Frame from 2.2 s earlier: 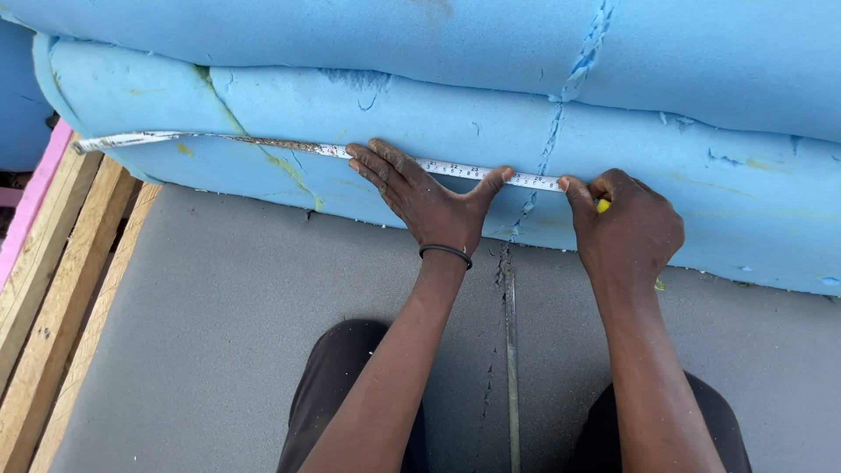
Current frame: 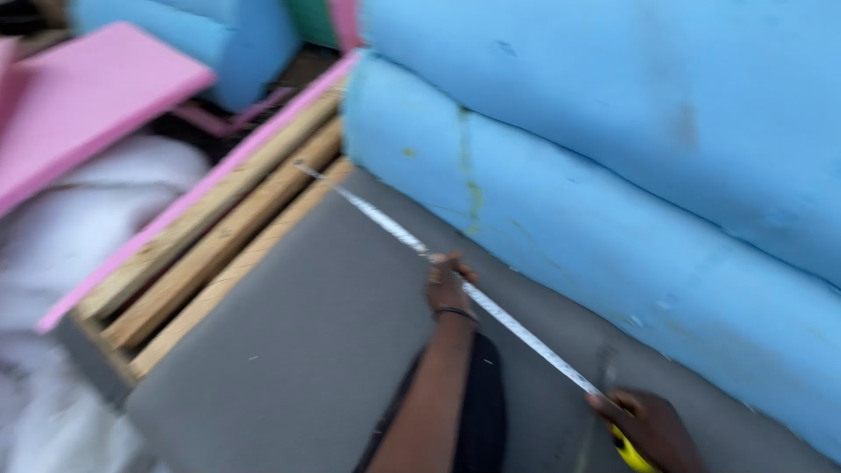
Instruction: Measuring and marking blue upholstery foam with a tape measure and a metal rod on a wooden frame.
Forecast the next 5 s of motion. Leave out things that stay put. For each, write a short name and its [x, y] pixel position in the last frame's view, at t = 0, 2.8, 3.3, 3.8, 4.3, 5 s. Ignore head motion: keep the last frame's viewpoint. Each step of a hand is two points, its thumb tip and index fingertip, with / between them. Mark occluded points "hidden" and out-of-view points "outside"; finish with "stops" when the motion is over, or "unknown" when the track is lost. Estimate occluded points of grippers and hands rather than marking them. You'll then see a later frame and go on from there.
yellow tape measure: [631, 452] [561, 315] [505, 336] [508, 332] [495, 313] [461, 298]
thin flat metal blade: [594, 410] [594, 410] [594, 410] [594, 410] [592, 437] [681, 361]
left hand: [447, 256]/[457, 254] [457, 240]/[433, 233] [455, 233]/[468, 231] [461, 237]/[474, 237] [463, 237]/[472, 239] [413, 235]/[429, 237]
right hand: [588, 386]/[614, 426] [538, 294]/[533, 306] [513, 290]/[511, 297] [530, 321]/[529, 316] [584, 418]/[597, 429] [668, 363]/[687, 350]

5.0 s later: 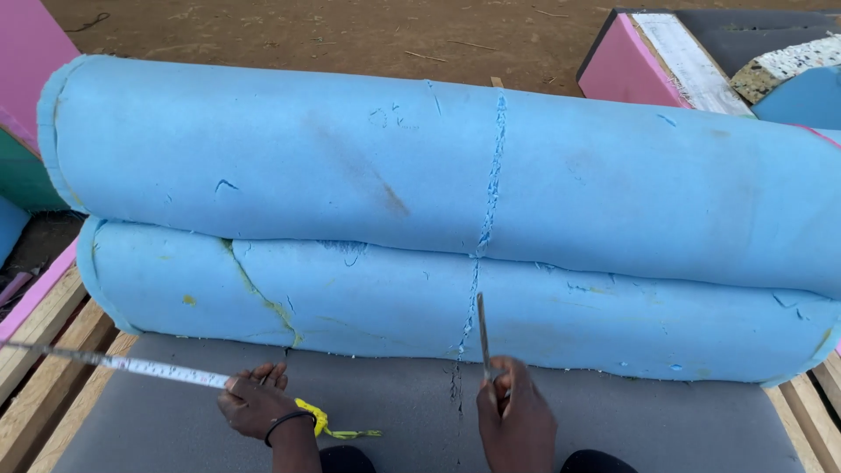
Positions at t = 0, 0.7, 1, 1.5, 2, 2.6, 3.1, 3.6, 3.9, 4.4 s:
yellow tape measure: [311, 417] [335, 408] [335, 396] [327, 385] [328, 382] [327, 381] [327, 380] stops
thin flat metal blade: [489, 374] [478, 368] [479, 375] [480, 365] [479, 376] [467, 422] [467, 458] outside outside outside
left hand: [231, 382]/[251, 374] [288, 353]/[305, 348] [297, 347]/[314, 350] [293, 353]/[309, 351] [295, 351]/[310, 347] [295, 348]/[310, 346] [296, 346]/[310, 344] stops
right hand: [485, 380]/[494, 360] [478, 343]/[481, 329] [479, 347]/[482, 332] [482, 335]/[483, 320] [480, 350]/[480, 334] [468, 407]/[472, 391] [463, 424]/[465, 400] [462, 430]/[458, 401] [465, 441]/[459, 408] outside/[455, 437]

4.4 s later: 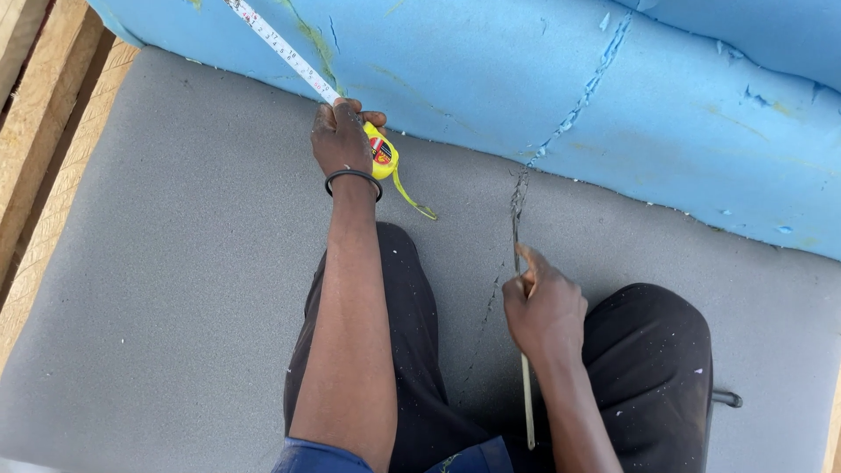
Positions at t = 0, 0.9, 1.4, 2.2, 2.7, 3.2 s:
yellow tape measure: [380, 152] hidden hidden [258, 281] [266, 294] [268, 283]
thin flat metal blade: [523, 328] [552, 279] [530, 282] [533, 276] [557, 321] [501, 389]
right hand: [517, 285]/[518, 250] [530, 267]/[534, 302] [514, 273]/[521, 299] [520, 261]/[522, 287] [571, 291]/[542, 300] [501, 371]/[518, 338]

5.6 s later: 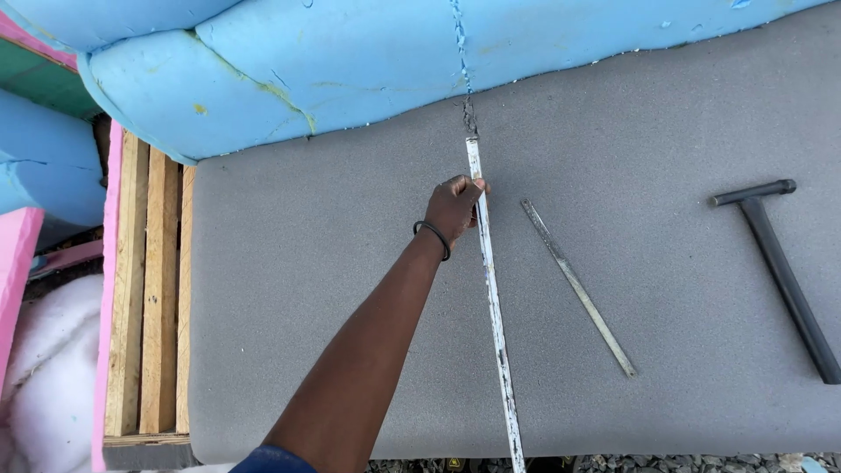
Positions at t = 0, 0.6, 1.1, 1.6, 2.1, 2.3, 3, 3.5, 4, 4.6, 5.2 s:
yellow tape measure: [499, 328] [497, 320] [493, 323] [493, 440] [494, 437] [493, 440] [491, 447] [499, 447] [494, 460] [488, 461] [490, 446]
left hand: [482, 179]/[486, 191] [494, 221]/[468, 183] [494, 242]/[483, 200] [490, 248]/[479, 205] [484, 233]/[474, 198] [488, 230]/[477, 195] [485, 229]/[477, 180] [481, 215]/[471, 165] [474, 192]/[462, 152] [479, 187]/[479, 156] [479, 182]/[474, 145]

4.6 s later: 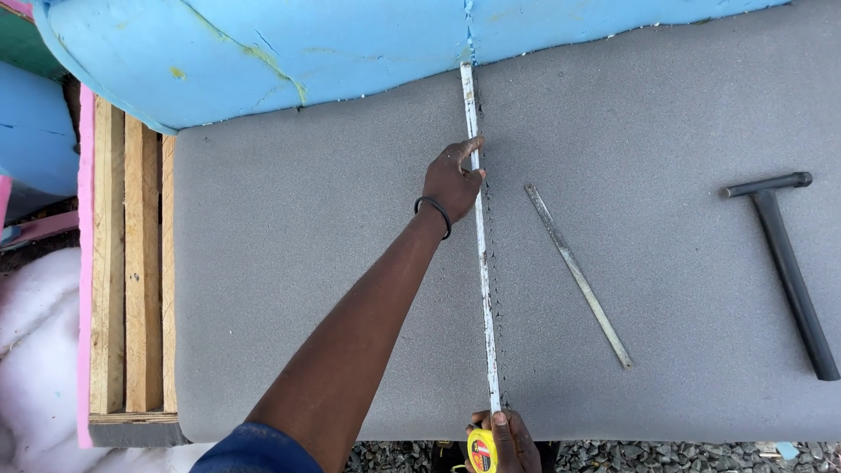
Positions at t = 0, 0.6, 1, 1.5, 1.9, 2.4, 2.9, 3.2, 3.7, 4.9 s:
yellow tape measure: [482, 452] [483, 436] [481, 432] [482, 429] [485, 431] [486, 432] outside outside outside [507, 470]
left hand: [481, 172]/[481, 139] [480, 167]/[476, 126] [481, 166]/[468, 116] [480, 175]/[472, 133] [488, 214]/[477, 159] [492, 256]/[478, 162] stops
right hand: [500, 412]/[485, 427] [502, 404]/[487, 418] [498, 400]/[483, 413] [502, 397]/[485, 409] [502, 393]/[485, 405] [505, 392]/[488, 408] outside [505, 471]/outside outside [498, 453]/[497, 463]

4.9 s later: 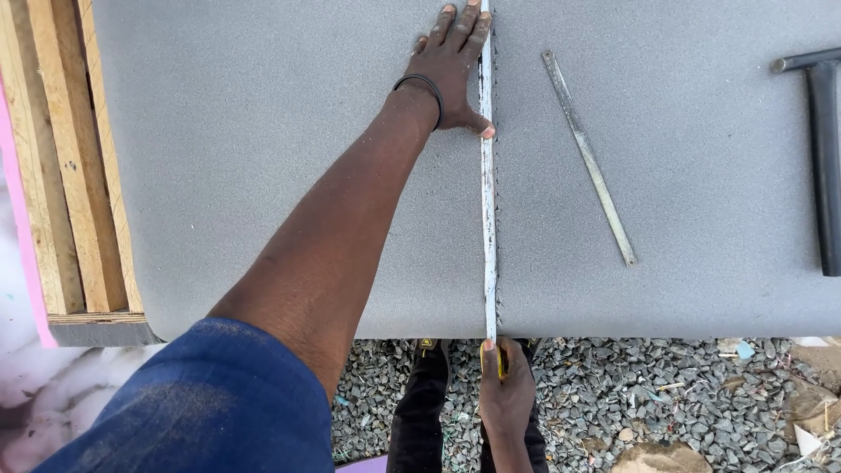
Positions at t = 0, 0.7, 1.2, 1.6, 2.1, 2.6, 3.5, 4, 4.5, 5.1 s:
yellow tape measure: [497, 359] [490, 352] [486, 352] [481, 351] [479, 346] [483, 351] [493, 367] [498, 360] [494, 346] [489, 167]
thin flat metal blade: [589, 158] [589, 158] [596, 167] [569, 140] [525, 19] [530, 110] [515, 291] hidden hidden outside
left hand: [494, 138]/[487, 15] [494, 151]/[493, 19] [499, 156]/[494, 25] [498, 155]/[493, 23] [501, 154]/[494, 20] [498, 154]/[493, 20] [498, 155]/[493, 18] [500, 148]/[496, 8] [495, 112]/[494, 21] [491, 103]/outside
right hand: [487, 344]/[485, 355] [492, 289]/[505, 315] [609, 161]/[617, 163] [561, 148]/[577, 148] outside [511, 75]/[505, 38] [509, 321]/[518, 269] unknown

